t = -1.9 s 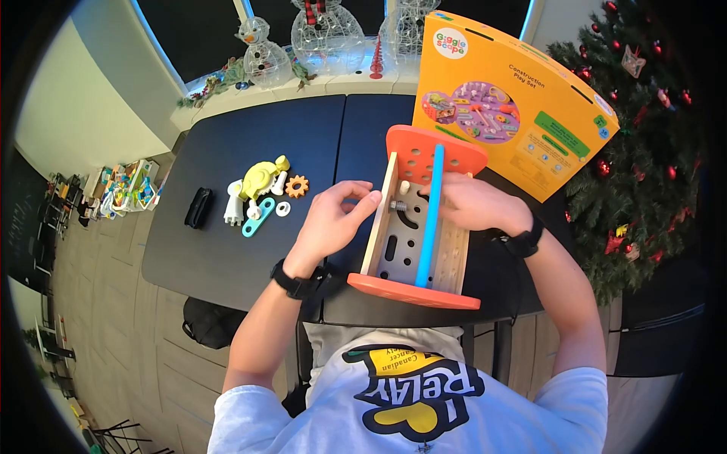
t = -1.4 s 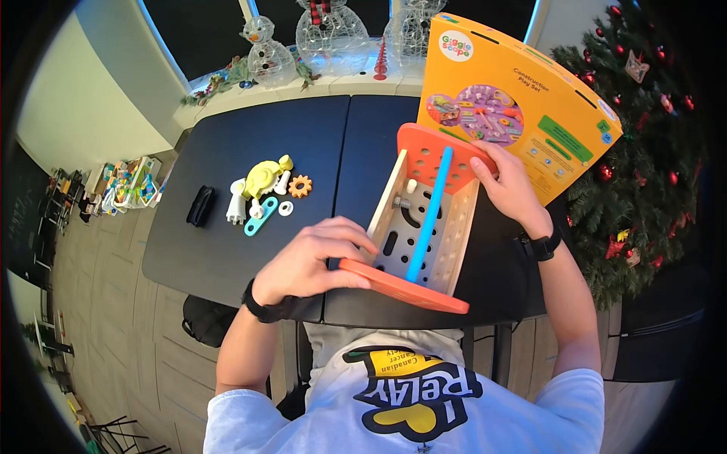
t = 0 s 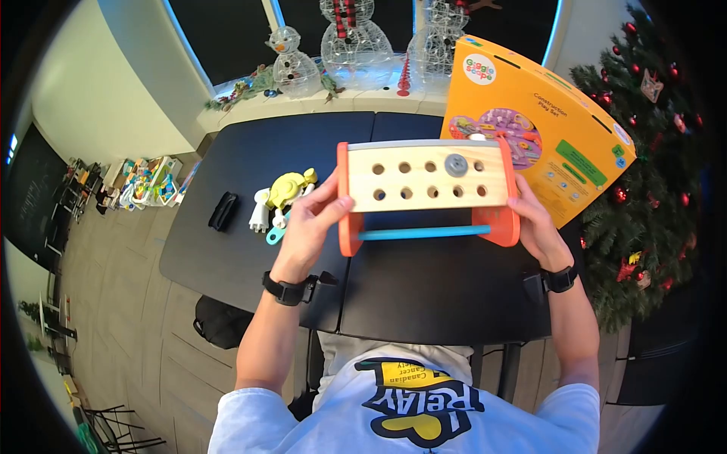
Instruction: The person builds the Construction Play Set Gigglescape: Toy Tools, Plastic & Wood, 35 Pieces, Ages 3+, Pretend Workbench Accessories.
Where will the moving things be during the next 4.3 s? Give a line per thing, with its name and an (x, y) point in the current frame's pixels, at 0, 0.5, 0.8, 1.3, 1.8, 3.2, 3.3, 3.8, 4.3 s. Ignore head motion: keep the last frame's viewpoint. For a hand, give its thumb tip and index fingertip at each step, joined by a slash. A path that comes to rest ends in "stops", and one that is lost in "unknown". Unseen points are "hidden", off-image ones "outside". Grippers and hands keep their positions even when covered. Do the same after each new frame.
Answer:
orange gear: (323, 200) (323, 200) (323, 200) (323, 200) (323, 200) (327, 199) (322, 198) (285, 195) (322, 234)
white toy bolt: (307, 191) (307, 191) (307, 191) (307, 191) (307, 191) (293, 206) (292, 206) (275, 211) (321, 227)
left hand: (349, 200)/(348, 171) (363, 232)/(359, 188) (362, 235)/(361, 193) (362, 239)/(355, 195) (314, 213)/(320, 196) (289, 221)/(290, 212) (287, 222)/(288, 213) (268, 225)/(268, 210) (319, 248)/(316, 214)
right hand: (511, 196)/(498, 169) (485, 241)/(497, 182) (484, 239)/(494, 182) (484, 229)/(498, 175) (487, 220)/(495, 179) (320, 223)/(320, 208) (320, 223)/(319, 210) (293, 201)/(284, 185) (326, 251)/(313, 218)

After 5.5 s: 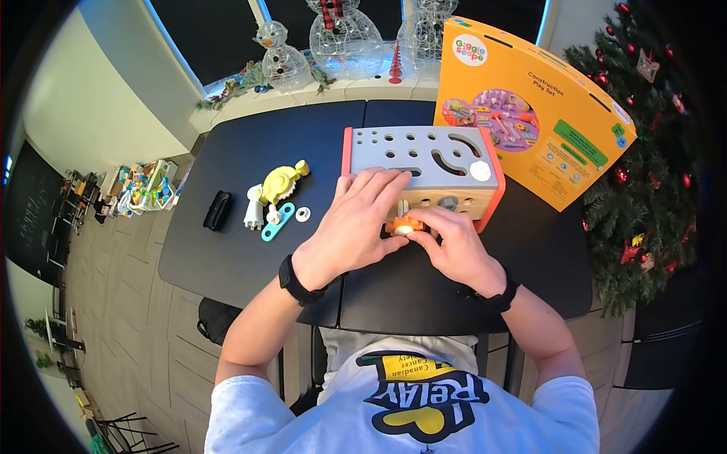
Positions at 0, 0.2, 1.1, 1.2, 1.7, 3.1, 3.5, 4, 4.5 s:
wooden toy workbench with orange ends: (423, 176) (422, 175) (421, 174) (422, 174) (415, 174) (410, 184) stops
orange gear: (404, 225) (408, 220) (415, 206) (416, 206) (397, 223) stops
yellow toy circular saw: (277, 186) (277, 186) (277, 186) (277, 186) (277, 186) (279, 114) (341, 125) (349, 129) (358, 157)
left hand: (399, 235)/(409, 178) (402, 235)/(416, 175) (406, 218)/(414, 177) (407, 217)/(415, 177) (384, 185)/(368, 159) (274, 135)/(266, 109) (343, 136)/(341, 95) (354, 138)/(352, 106) (295, 154)/(294, 132)
right hand: (414, 234)/(410, 214) (413, 230)/(409, 213) (419, 213)/(415, 199) (419, 210)/(416, 197) (464, 172)/(469, 145) (460, 185)/(461, 159) (459, 186)/(461, 159) (459, 185)/(462, 159) (478, 177)/(465, 158)

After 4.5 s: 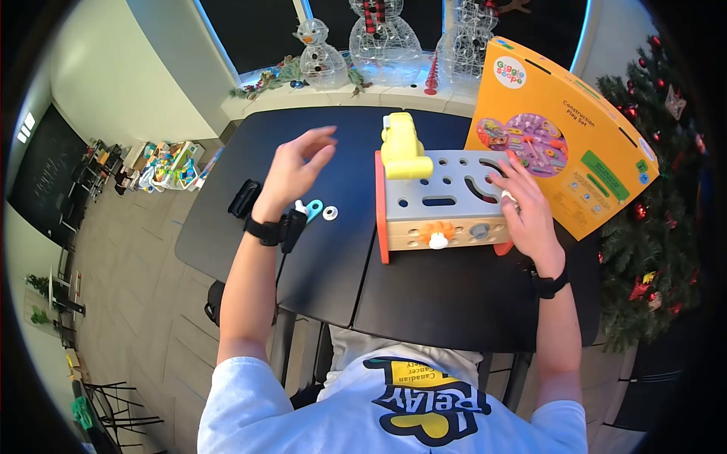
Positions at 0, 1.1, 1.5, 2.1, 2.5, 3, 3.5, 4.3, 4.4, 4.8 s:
wooden toy workbench with orange ends: (445, 201) (441, 213) (444, 213) (460, 206) (456, 198) (449, 197) (443, 204) stops
orange gear: (437, 234) (437, 234) (437, 234) (456, 235) (448, 182) (420, 153) (418, 165) stops
white toy bolt: (438, 241) (438, 241) (438, 241) (459, 245) (451, 181) (418, 144) (418, 156) stops
white toy bolt: (300, 208) (366, 205) (380, 199) (381, 202) stops
yellow toy circular saw: (402, 148) (402, 148) (402, 148) (429, 157) (384, 99) (381, 129) stops
white toy nut: (329, 212) (329, 212) (329, 212) (329, 212) (329, 212) hidden hidden (335, 192) (342, 189) (394, 217)
left hand: (333, 154)/(333, 132) (356, 216)/(365, 200) (380, 219)/(373, 201) (395, 255)/(411, 206) (393, 247)/(373, 148) (380, 207)/(364, 152) (373, 216)/(368, 166) (340, 199)/(339, 187) (343, 197)/(341, 186) (388, 233)/(388, 217)
right hand: (507, 198)/(496, 179) (515, 192)/(500, 174) (516, 195)/(504, 164) (510, 249)/(503, 216) (529, 235)/(522, 194) (525, 230)/(519, 196) (508, 241)/(506, 205) (455, 244)/(451, 223) (436, 246)/(430, 220) (400, 229)/(391, 199)

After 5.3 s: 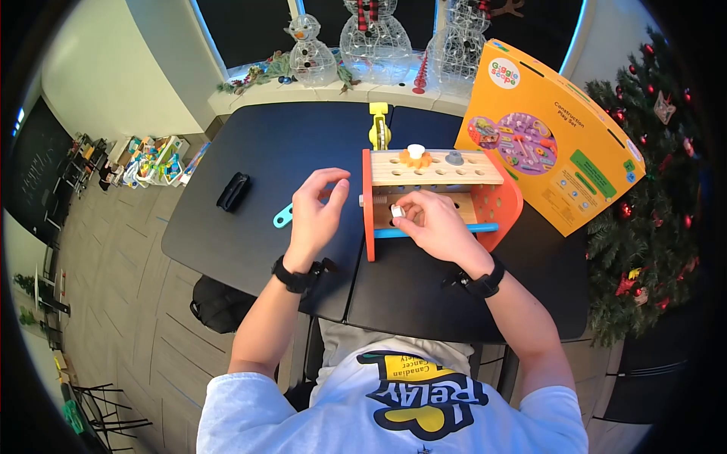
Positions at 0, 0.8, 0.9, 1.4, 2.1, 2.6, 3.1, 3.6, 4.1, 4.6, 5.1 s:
white toy nut: (398, 211) (388, 198) stops
left hand: (347, 185)/(350, 177) (359, 199)/(360, 195) (359, 200)/(360, 195) (359, 201)/(360, 196) (359, 202)/(361, 196) (362, 203)/(362, 199) stops
right hand: (397, 221)/(401, 207) (390, 204)/(388, 194) (390, 205)/(387, 194) (389, 204)/(385, 193) (394, 208)/(383, 189) (392, 207)/(385, 191) (393, 206)/(387, 191) (393, 203)/(384, 190) (395, 205)/(387, 191) (396, 202)/(387, 188) (390, 206)/(387, 189)

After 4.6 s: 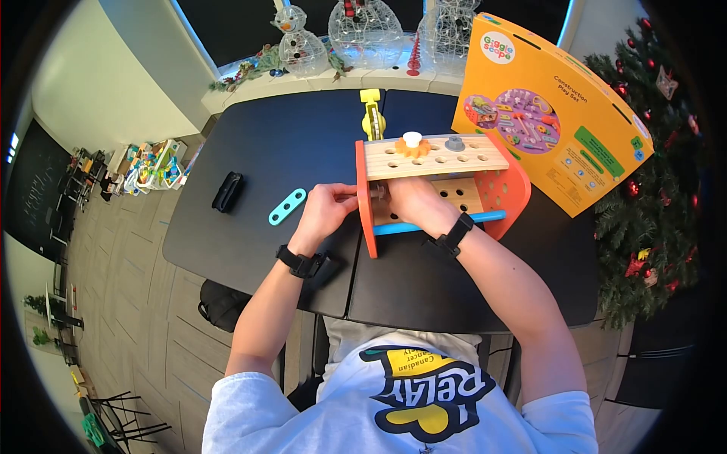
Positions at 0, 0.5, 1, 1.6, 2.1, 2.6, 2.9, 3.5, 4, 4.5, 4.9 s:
right hand: (392, 191)/(381, 177) (385, 195)/(381, 177) (382, 196)/(380, 178) (385, 199)/(382, 182) (382, 199)/(382, 185) (384, 201)/(382, 187) (378, 206)/(380, 186) stops

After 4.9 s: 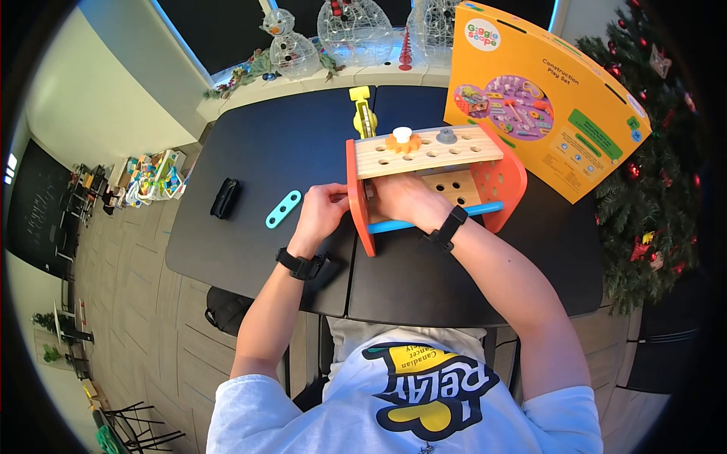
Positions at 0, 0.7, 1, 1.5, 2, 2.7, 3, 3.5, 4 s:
wooden toy workbench with orange ends: (431, 182) (431, 182) (431, 182) (431, 182) (432, 182) (416, 152) (407, 148) stops
orange gear: (403, 142) (403, 142) (403, 142) (403, 142) (403, 142) (397, 167) (389, 176) stops
white toy bolt: (402, 134) (402, 134) (402, 134) (402, 134) (402, 134) (397, 172) (390, 182) stops
white toy bolt: (367, 190) (367, 190) (367, 190) (368, 190) (370, 188) (337, 149) (326, 135) (326, 134) hidden
yellow toy circular saw: (363, 113) (363, 113) (363, 113) (363, 113) (363, 113) (342, 77) (340, 92) (331, 92) (331, 92)
teal three-hole strip: (283, 209) (283, 209) (283, 209) (283, 209) (283, 209) (283, 209) (283, 209) (292, 204) (340, 146)
right hand: (372, 203)/(373, 182) (373, 207)/(372, 184) (370, 205)/(371, 185) (379, 199)/(377, 183) (512, 129)/(505, 133) (484, 177)/(488, 142) (474, 178)/(479, 142) (474, 176)/(479, 127) (473, 175)/(473, 126)

